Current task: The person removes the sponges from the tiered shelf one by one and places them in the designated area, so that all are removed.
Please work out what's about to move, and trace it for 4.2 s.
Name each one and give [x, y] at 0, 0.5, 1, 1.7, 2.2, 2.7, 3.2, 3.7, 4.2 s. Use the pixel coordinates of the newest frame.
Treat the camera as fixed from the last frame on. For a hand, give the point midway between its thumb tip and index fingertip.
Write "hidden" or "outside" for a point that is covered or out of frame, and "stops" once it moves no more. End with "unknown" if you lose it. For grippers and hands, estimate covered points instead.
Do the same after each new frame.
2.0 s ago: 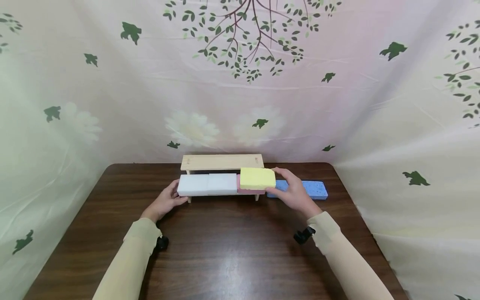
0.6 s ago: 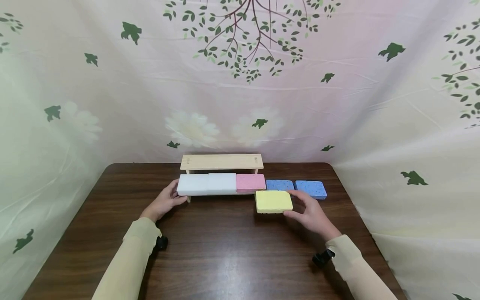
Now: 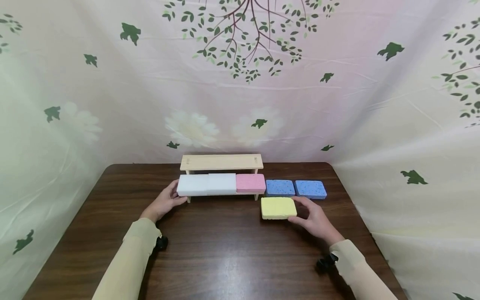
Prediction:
right hand: [293, 209] [295, 211] [297, 209] [299, 208] [299, 208] [301, 208] [292, 198] [275, 189] [265, 184]

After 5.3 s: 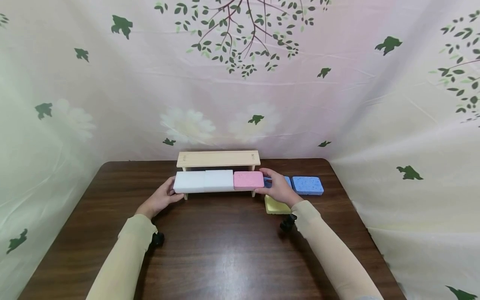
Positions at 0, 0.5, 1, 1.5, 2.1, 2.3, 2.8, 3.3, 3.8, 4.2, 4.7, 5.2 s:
pink sponge: [248, 180] [251, 180] [255, 184] [262, 188] [274, 190] [277, 190] [287, 192] [296, 194] [310, 198] [315, 199] [317, 201] [316, 203]
right hand: [260, 180] [263, 181] [267, 185] [274, 189] [286, 192] [291, 192] [301, 193] [311, 197] [324, 200] [329, 202] stops

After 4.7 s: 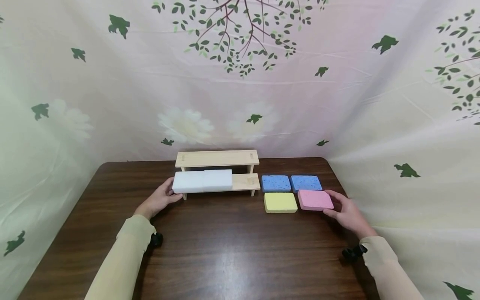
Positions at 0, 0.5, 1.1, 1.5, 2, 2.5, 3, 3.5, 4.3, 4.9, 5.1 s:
right hand: [329, 201] [329, 203] [327, 203] [327, 204] [326, 204] [327, 204] [327, 203] [320, 192] [278, 183] [256, 183] [250, 182]

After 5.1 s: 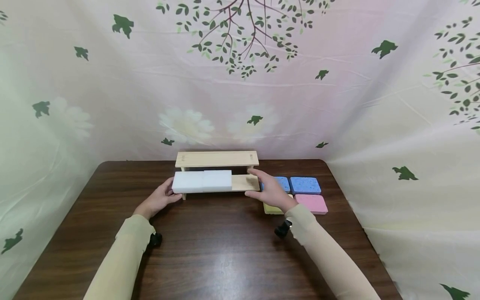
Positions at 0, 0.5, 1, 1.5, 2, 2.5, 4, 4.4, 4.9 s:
white sponge: [217, 181] [217, 181] [217, 181] [217, 181] [218, 180] [219, 180] [244, 188] [253, 196] [262, 204]
right hand: [250, 182] [239, 181] [234, 180] [231, 180] [230, 180] [231, 179] [257, 189] [266, 197] [276, 205]

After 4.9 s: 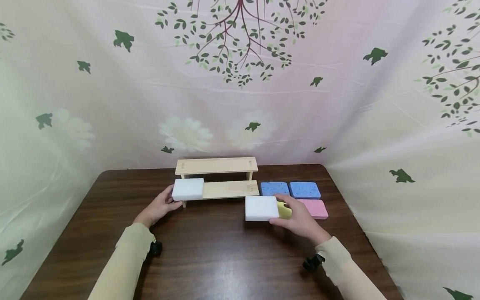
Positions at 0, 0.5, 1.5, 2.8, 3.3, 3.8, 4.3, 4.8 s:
white sponge: [262, 208] [268, 213] [280, 226] [285, 231] stops
right hand: [275, 209] [282, 215] [294, 228] [299, 233] [299, 233] [301, 233] [298, 215] [270, 201]

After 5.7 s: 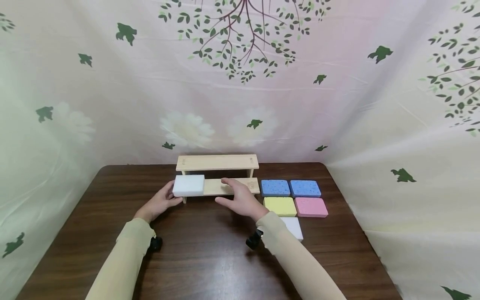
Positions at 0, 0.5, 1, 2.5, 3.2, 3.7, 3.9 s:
right hand: [221, 190] [210, 187] [205, 184] [201, 184] [204, 183] [207, 184] [208, 184]

